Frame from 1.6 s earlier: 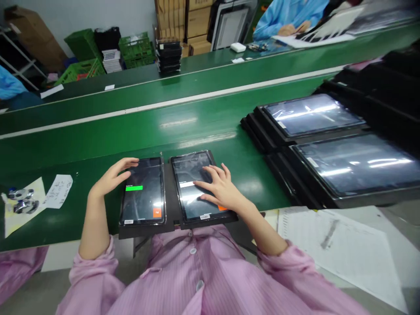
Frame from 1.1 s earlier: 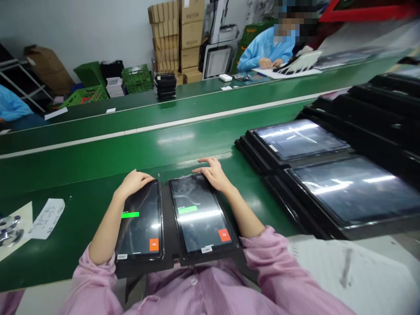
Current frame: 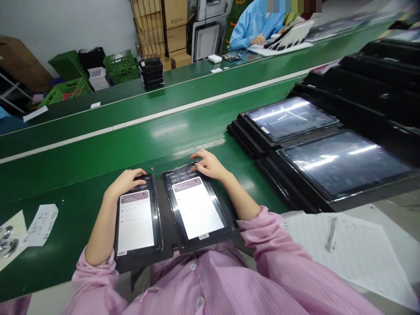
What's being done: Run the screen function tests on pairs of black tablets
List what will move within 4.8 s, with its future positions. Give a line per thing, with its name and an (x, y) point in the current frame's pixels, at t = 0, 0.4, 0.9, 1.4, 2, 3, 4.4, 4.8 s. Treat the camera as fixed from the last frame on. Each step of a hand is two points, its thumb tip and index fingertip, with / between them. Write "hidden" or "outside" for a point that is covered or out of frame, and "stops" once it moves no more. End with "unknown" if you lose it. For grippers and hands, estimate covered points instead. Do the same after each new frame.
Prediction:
left hand: (147, 178)/(148, 175) (143, 173)/(140, 180) (140, 175)/(140, 177) (162, 198)/(162, 192) (140, 178)/(140, 167) (139, 177)/(143, 173) (146, 200)/(153, 190) (145, 200)/(152, 187)
right hand: (196, 162)/(191, 170) (191, 160)/(189, 163) (197, 157)/(201, 164) (196, 150)/(197, 163) (187, 168)/(193, 154) (197, 158)/(195, 151) (206, 182)/(205, 177) (206, 182)/(203, 174)

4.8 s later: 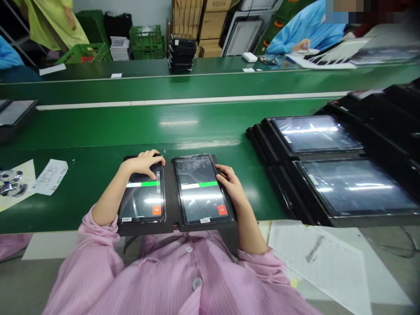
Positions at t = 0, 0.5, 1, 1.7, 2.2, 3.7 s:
left hand: (154, 178)/(163, 167) (155, 178)/(165, 162) (123, 171)/(132, 156) (126, 165)/(128, 160) (120, 186)/(122, 172) (123, 203)/(111, 177)
right hand: (217, 175)/(215, 167) (217, 174)/(215, 166) (217, 174)/(215, 166) (218, 173)/(215, 165) (178, 230)/(183, 205) (188, 232)/(187, 228)

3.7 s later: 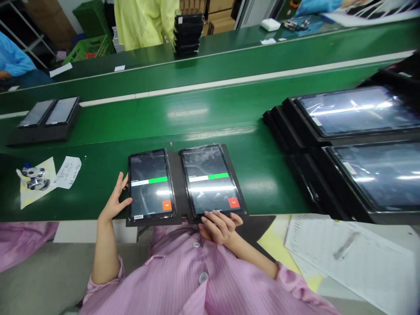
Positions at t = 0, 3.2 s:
black tablet: (151, 184) (161, 190)
left hand: (132, 196)/(120, 172) (174, 148)/(168, 138)

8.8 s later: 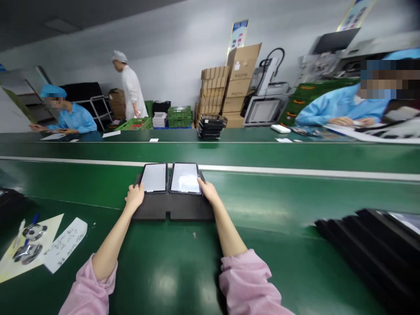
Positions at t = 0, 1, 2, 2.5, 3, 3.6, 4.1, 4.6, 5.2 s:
black foam tray: (169, 194) (195, 313) outside stops
black tablet: (154, 178) (165, 247) (165, 248) (166, 251) (165, 251) (157, 266) (156, 292) (161, 292) (161, 292)
black tablet: (185, 178) (230, 269) (230, 272) (228, 267) (230, 257) (239, 291) outside stops
left hand: (141, 183)/(140, 185) (144, 291)/(136, 262) (146, 244)/(145, 212) (149, 224)/(149, 212) (129, 205)/(152, 209) (142, 231)/(158, 241) (124, 247)/(141, 238) (121, 234)/(135, 243) (127, 215)/(144, 209)
right hand: (196, 177)/(197, 185) (220, 301)/(214, 266) (240, 279)/(222, 269) (258, 235)/(241, 230) (266, 212)/(234, 216) unknown

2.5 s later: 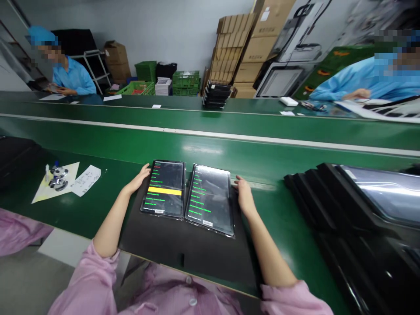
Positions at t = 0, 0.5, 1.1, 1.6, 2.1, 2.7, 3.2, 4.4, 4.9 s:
black tablet: (165, 189) (164, 184) (158, 193) (157, 207) (161, 206) stops
black tablet: (210, 199) (212, 190) (214, 207) (216, 222) stops
left hand: (152, 170)/(152, 163) (137, 151)/(155, 158) (147, 173)/(159, 180) (134, 181)/(146, 179) (131, 172)/(141, 182) (135, 161)/(148, 161) (150, 195)/(153, 167) (150, 167)/(157, 169) (179, 176)/(174, 178)
right hand: (237, 177)/(225, 177) (247, 159)/(221, 165) unknown

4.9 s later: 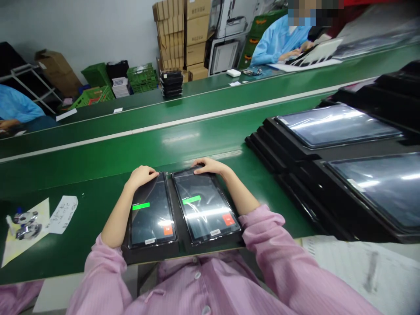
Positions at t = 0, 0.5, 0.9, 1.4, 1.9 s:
left hand: (159, 175)/(156, 178) (160, 182)/(158, 176) (158, 176)/(153, 178) (156, 171)/(150, 179) (153, 177)/(145, 177)
right hand: (194, 174)/(192, 170) (198, 176)/(192, 170) (197, 172)/(196, 170) (192, 164)/(198, 168) (198, 170)/(198, 169)

